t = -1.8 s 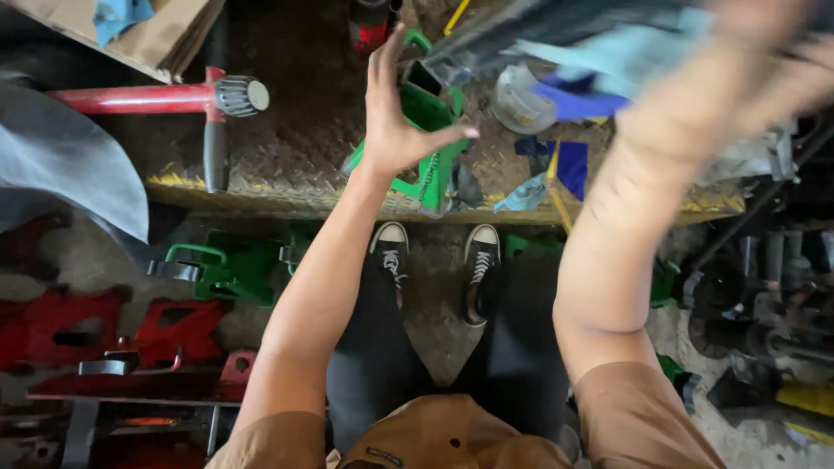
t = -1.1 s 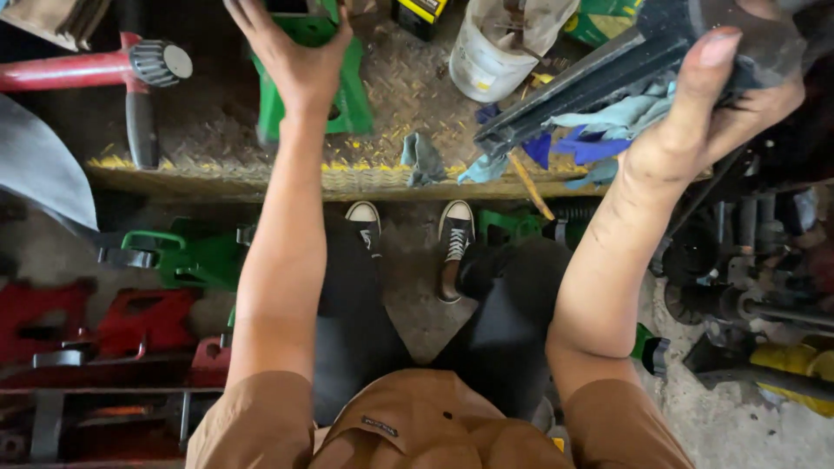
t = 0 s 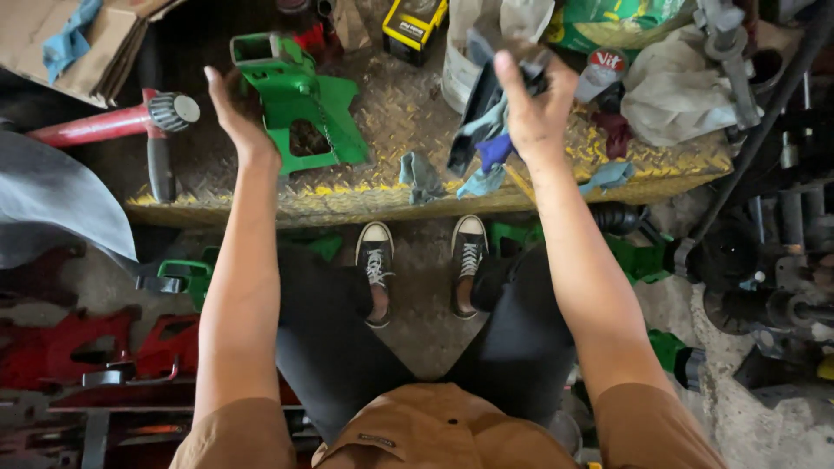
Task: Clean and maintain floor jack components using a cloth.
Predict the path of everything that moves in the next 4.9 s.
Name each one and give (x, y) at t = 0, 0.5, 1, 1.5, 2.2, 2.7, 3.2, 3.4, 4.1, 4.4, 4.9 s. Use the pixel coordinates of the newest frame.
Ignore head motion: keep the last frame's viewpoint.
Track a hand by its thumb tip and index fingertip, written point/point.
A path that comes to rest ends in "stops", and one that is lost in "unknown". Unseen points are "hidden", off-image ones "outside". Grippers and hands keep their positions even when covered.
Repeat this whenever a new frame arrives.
dark metal toothed ratchet bar with saddle: (485, 102) (427, 122) (387, 174) (381, 197) (368, 170) (351, 164) (356, 161) (386, 192) (377, 204) (382, 195) (388, 189)
bunched light blue and purple cloth: (493, 130) (454, 159) (414, 129) (336, 98) (334, 94) (311, 105) (365, 237) (368, 98) (405, 134) (439, 100) (430, 102)
left hand: (209, 75)/(244, 61) (345, 144)/(315, 90) (355, 133)/(409, 180) (352, 140)/(397, 169) (338, 140)/(378, 168) (318, 126)/(353, 121) (320, 133)/(372, 155) (359, 148)/(406, 187) (375, 165)/(389, 216) (375, 161)/(392, 208) (377, 157)/(401, 202)
right hand: (501, 59)/(505, 61) (445, 101)/(445, 83) (469, 55)/(445, 72) (366, 148)/(334, 107) (351, 113)/(340, 86) (341, 129)/(321, 97) (384, 232)/(369, 210) (386, 132)/(371, 95) (415, 126)/(411, 111) (451, 90)/(430, 97) (435, 94)/(423, 95)

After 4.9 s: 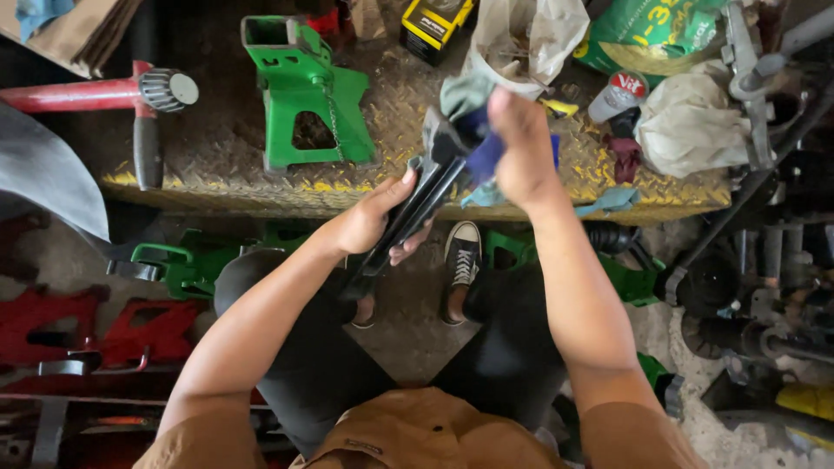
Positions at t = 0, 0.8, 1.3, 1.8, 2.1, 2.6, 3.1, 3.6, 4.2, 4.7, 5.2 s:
dark metal toothed ratchet bar with saddle: (417, 202) (394, 205) (456, 224) (446, 217) (407, 192) (417, 207) (372, 160) (407, 201) (433, 208) (393, 182) (396, 193)
bunched light blue and purple cloth: (474, 115) (451, 140) (537, 114) (505, 85) (401, 104) (419, 113) (350, 276) (407, 122) (428, 123) (461, 130) (499, 121)
left hand: (409, 167)/(427, 216) (404, 173)/(396, 226) (442, 180)/(483, 223) (438, 166)/(435, 153) (391, 137)/(392, 128) (410, 152)/(422, 140) (343, 131)/(350, 118) (392, 160)/(419, 199) (439, 204)/(434, 160) (394, 147)/(394, 135) (392, 144)/(400, 149)
right hand: (485, 108)/(465, 105) (474, 155)/(484, 166) (593, 90)/(547, 96) (506, 87)/(522, 69) (440, 167)/(412, 110) (435, 144)/(435, 113) (388, 290)/(364, 270) (421, 131)/(422, 106) (446, 133)/(464, 104) (466, 131)/(460, 115) (503, 128)/(512, 98)

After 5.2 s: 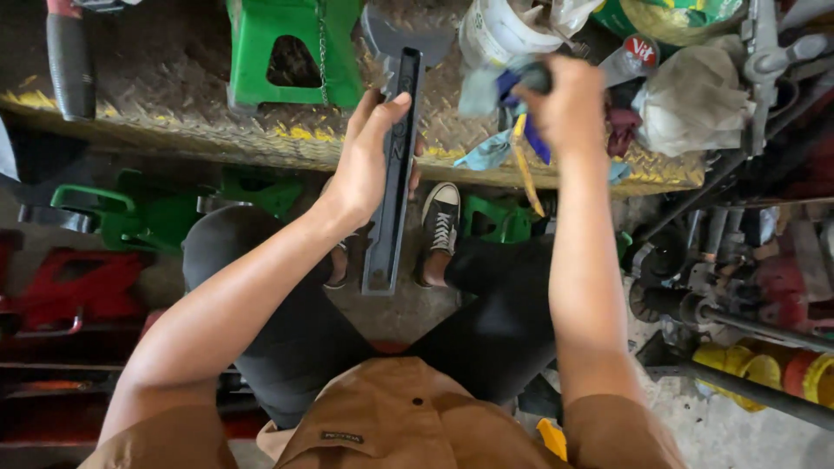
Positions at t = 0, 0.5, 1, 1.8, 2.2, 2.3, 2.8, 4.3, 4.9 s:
dark metal toothed ratchet bar with saddle: (396, 156) (403, 160) (403, 164) (410, 165) (399, 152) (386, 121) (434, 113) (387, 107) (379, 120)
bunched light blue and purple cloth: (506, 89) (518, 94) (521, 81) (422, 81) (420, 101) (404, 131) (444, 74) (398, 252) (440, 173)
left hand: (400, 98)/(405, 105) (412, 104)/(413, 114) (394, 91)/(419, 127) (405, 114)/(407, 101) (362, 71)/(410, 74) (343, 59)/(393, 63) (412, 85)/(438, 77) (342, 21)/(406, 49) (348, 33)/(367, 38)
right hand: (510, 96)/(524, 64) (528, 96)/(536, 75) (551, 76)/(554, 42) (433, 104)/(422, 60) (433, 121)/(437, 71) (414, 148)/(413, 98) (461, 73)/(490, 37) (420, 267)/(416, 228) (455, 172)/(476, 155)

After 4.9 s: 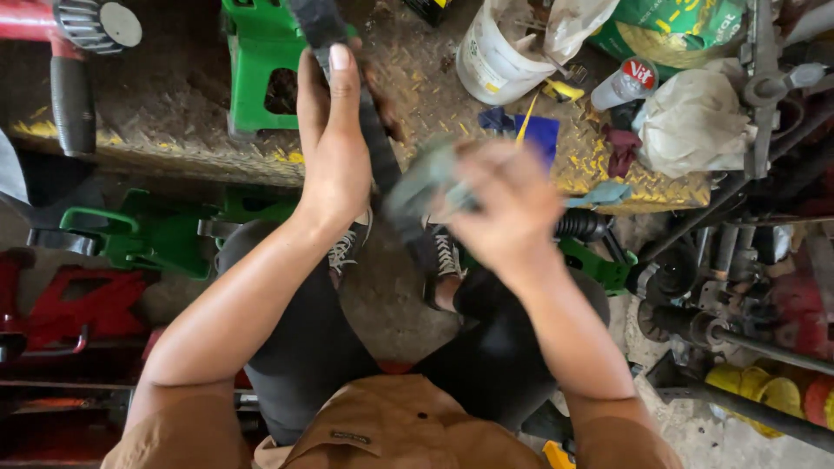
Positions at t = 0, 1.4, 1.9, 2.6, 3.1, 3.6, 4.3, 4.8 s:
dark metal toothed ratchet bar with saddle: (371, 137) (380, 111) (379, 119) (354, 144) (320, 134) (344, 112) (313, 139) (401, 169)
bunched light blue and purple cloth: (433, 186) (421, 172) (424, 149) (430, 206) (477, 202) (482, 185) (596, 129) (445, 186)
left hand: (339, 55)/(359, 58) (411, 97)/(402, 107) (373, 85)/(370, 94) (296, 88)/(314, 101) (176, 60)/(231, 83) (159, 57)/(262, 45) (212, 151)/(353, 129) (416, 200)/(436, 168)
right hand: (447, 185)/(467, 168) (414, 169)/(437, 138) (438, 144)/(437, 115) (442, 203)/(432, 170) (478, 209)/(474, 171) (496, 135)/(471, 135) (644, 101)/(605, 93) (441, 182)/(439, 144)

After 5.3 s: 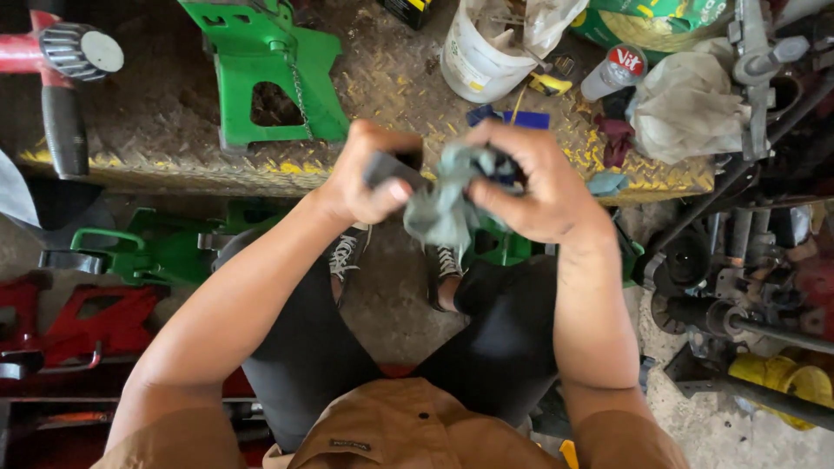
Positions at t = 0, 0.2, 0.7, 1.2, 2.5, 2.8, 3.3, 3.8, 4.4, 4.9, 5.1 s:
dark metal toothed ratchet bar with saddle: (397, 173) (384, 132) (385, 170) (374, 151) (404, 115) (405, 107) (393, 126) (401, 142) (395, 96) (323, 56) (324, 58)
bunched light blue and purple cloth: (453, 193) (423, 155) (462, 158) (523, 127) (439, 56) (457, 40) (421, 106) (431, 123) (428, 96) (370, 127) (375, 134)
left hand: (414, 201)/(401, 181) (378, 128)/(403, 132) (399, 177)/(394, 152) (375, 152)/(391, 145) (394, 64)/(402, 60) (411, 68)/(414, 57) (340, 37)/(385, 49) outside/(424, 3) (353, 19)/(428, 9) outside outside
right hand: (467, 192)/(464, 160) (438, 166)/(444, 116) (457, 156)/(438, 156) (528, 136)/(510, 109) (452, 42)/(461, 61) (476, 21)/(465, 20) (418, 125)/(437, 64) (426, 134)/(446, 87) (425, 90)/(443, 29) (381, 137)/(393, 89) (394, 142)/(397, 99)

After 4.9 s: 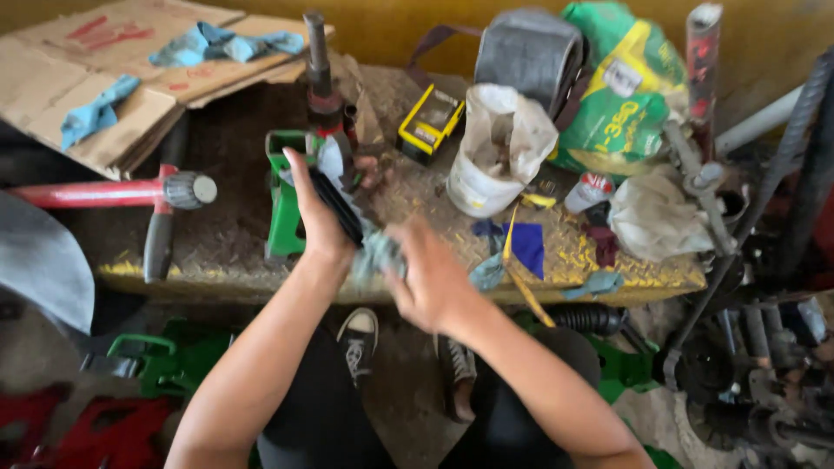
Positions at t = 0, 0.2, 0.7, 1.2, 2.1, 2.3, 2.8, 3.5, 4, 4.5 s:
dark metal toothed ratchet bar with saddle: (343, 208) (343, 210) (326, 212) (346, 218) (377, 227) (383, 234) (379, 223) (385, 234) (421, 271) (418, 267)
bunched light blue and purple cloth: (378, 255) (383, 260) (418, 246) (429, 261) (444, 334) (435, 310) (393, 349) (383, 282) (433, 201) (426, 192)
left hand: (284, 154)/(359, 157) (268, 151)/(349, 165) (214, 156)/(284, 162) (274, 175)/(334, 165) (336, 170)/(380, 181) (348, 168)/(390, 185) (342, 167)/(392, 188) (349, 176)/(401, 198) (401, 200)/(444, 222) (400, 212)/(436, 260)
right hand: (387, 262)/(395, 227) (399, 265)/(399, 233) (414, 265)/(418, 246) (437, 264)/(428, 247) (438, 343)/(449, 313) (425, 315)/(423, 294) (394, 367)/(397, 280) (419, 342)/(388, 288) (448, 239)/(427, 213) (439, 214)/(430, 190)

